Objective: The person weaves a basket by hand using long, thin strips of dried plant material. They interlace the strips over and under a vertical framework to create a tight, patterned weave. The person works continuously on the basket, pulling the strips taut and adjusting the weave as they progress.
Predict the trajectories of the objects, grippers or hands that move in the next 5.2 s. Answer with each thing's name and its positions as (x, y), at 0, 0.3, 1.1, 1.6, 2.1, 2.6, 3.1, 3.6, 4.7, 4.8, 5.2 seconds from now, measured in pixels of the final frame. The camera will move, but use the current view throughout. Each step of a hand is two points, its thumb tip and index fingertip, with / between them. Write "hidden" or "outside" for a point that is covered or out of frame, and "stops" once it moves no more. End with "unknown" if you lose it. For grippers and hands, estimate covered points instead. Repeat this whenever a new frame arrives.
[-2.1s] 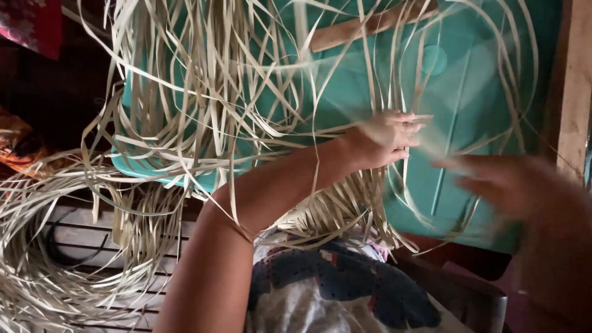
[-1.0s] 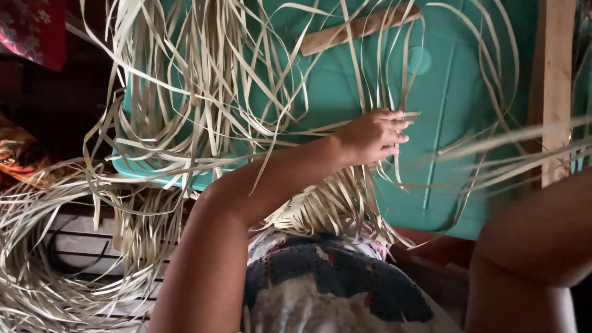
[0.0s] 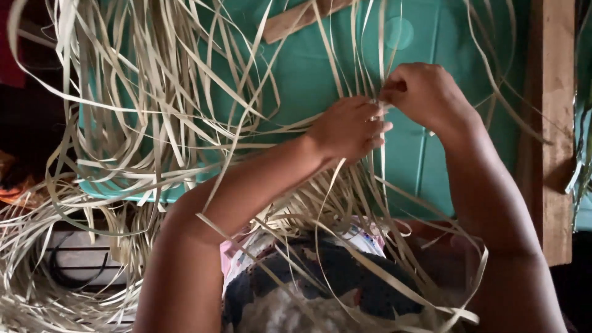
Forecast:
left hand: (383, 137)/(388, 124) (364, 90)/(379, 88) (395, 73)/(389, 72) (380, 79)/(384, 74) (365, 79)/(371, 83) (358, 87)/(374, 84) (357, 91)/(366, 95) (350, 93)/(360, 103) (362, 88)/(364, 95) (363, 89)/(365, 96) (358, 101)/(360, 103)

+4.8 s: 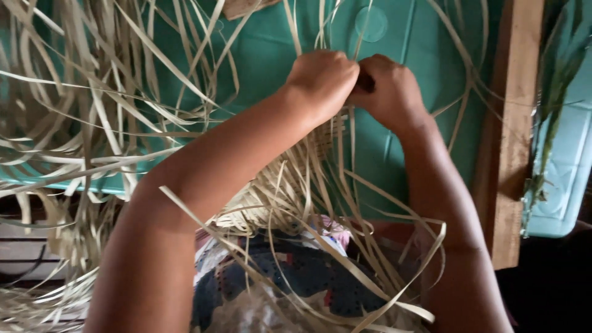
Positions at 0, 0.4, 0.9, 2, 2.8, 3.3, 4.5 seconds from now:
left hand: (332, 82)/(334, 90) (325, 94)/(328, 98) (319, 98)/(325, 104) (252, 51)/outside (315, 87)/(288, 94) (301, 98)/(291, 100) (300, 89)/(295, 98)
right hand: (348, 90)/(356, 79) (357, 89)/(351, 85) (353, 83)/(354, 81) (355, 88)/(340, 87) (354, 85)/(343, 84) (355, 86)/(345, 84) (318, 79)/(308, 75)

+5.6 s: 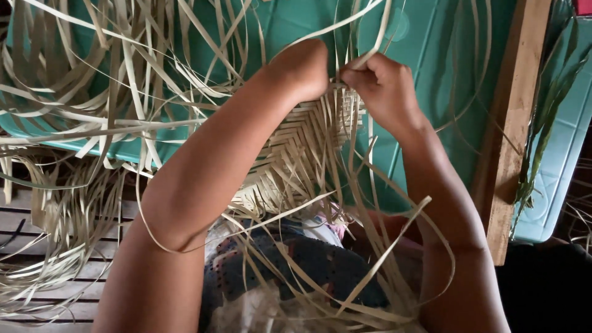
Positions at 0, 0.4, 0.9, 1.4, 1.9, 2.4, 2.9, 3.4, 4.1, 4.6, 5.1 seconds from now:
left hand: (311, 82)/(314, 82) (306, 83)/(310, 82) (309, 79)/(310, 85) (320, 71)/(322, 80) (307, 78)/(319, 76) (311, 82)/(322, 75) (317, 88)/(314, 87) (312, 84)/(318, 85) (325, 86)/(325, 87) (327, 84)/(324, 85) (340, 85)/(334, 97)
right hand: (346, 74)/(343, 75) (337, 101)/(335, 99) (332, 110)/(327, 107) (338, 123)/(325, 114) (340, 122)/(345, 124) (361, 64)/(353, 65) (354, 94)/(344, 85) (343, 101)/(338, 87) (346, 71)/(336, 74) (354, 75)/(346, 71) (367, 56)/(362, 58)

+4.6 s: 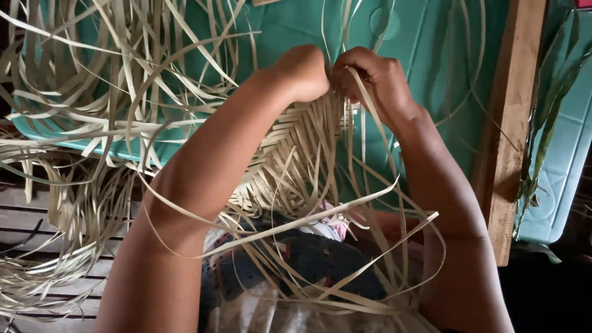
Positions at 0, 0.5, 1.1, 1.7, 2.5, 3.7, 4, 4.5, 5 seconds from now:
left hand: (318, 83)/(317, 85) (330, 83)/(323, 95) (329, 82)/(328, 87) (334, 78)/(325, 90) (332, 74)/(327, 89) (334, 81)/(324, 88) (331, 73)/(311, 84) (321, 78)/(315, 84) (339, 80)/(331, 93)
right hand: (342, 72)/(334, 68) (351, 53)/(348, 55) (335, 99)/(337, 97) (351, 102)/(344, 103) (345, 102)/(344, 104) (341, 65)/(341, 73) (333, 90)/(348, 95) (354, 119)/(351, 112) (342, 109)/(347, 105)

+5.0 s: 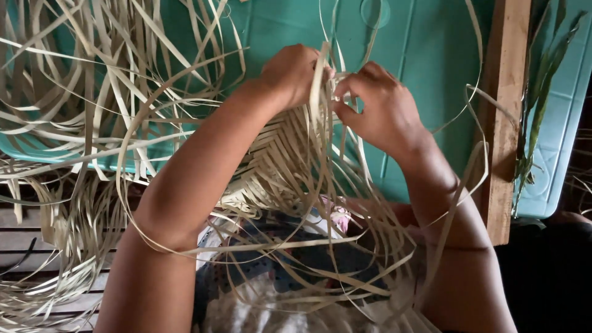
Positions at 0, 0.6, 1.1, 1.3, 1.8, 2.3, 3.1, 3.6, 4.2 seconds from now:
left hand: (333, 74)/(325, 88) (333, 75)/(319, 90) (331, 73)/(319, 85) (330, 74)/(323, 78) (335, 72)/(318, 86) (329, 75)/(320, 88) (328, 72)/(319, 83) (329, 68)/(315, 78) (326, 74)/(314, 87)
right hand: (338, 105)/(343, 100) (339, 99)/(332, 102) (344, 32)/(308, 40) (330, 15)/(304, 2) (392, 172)/(332, 164) (517, 134)/(526, 127) (332, 79)/(337, 49) unknown

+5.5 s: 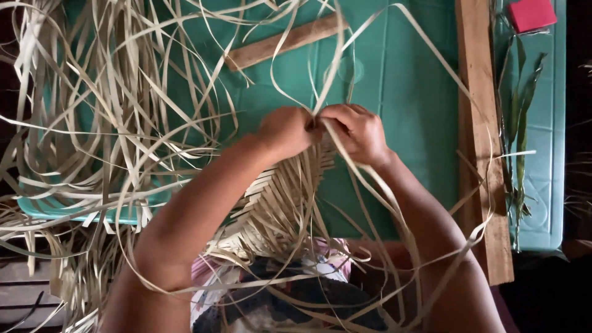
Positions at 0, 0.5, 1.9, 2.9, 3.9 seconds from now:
left hand: (326, 131)/(307, 138) (315, 127)/(309, 137) stops
right hand: (324, 117)/(320, 114) (326, 179)/(317, 175) (329, 164)/(331, 163) (321, 117)/(320, 119) (325, 142)/(325, 138)

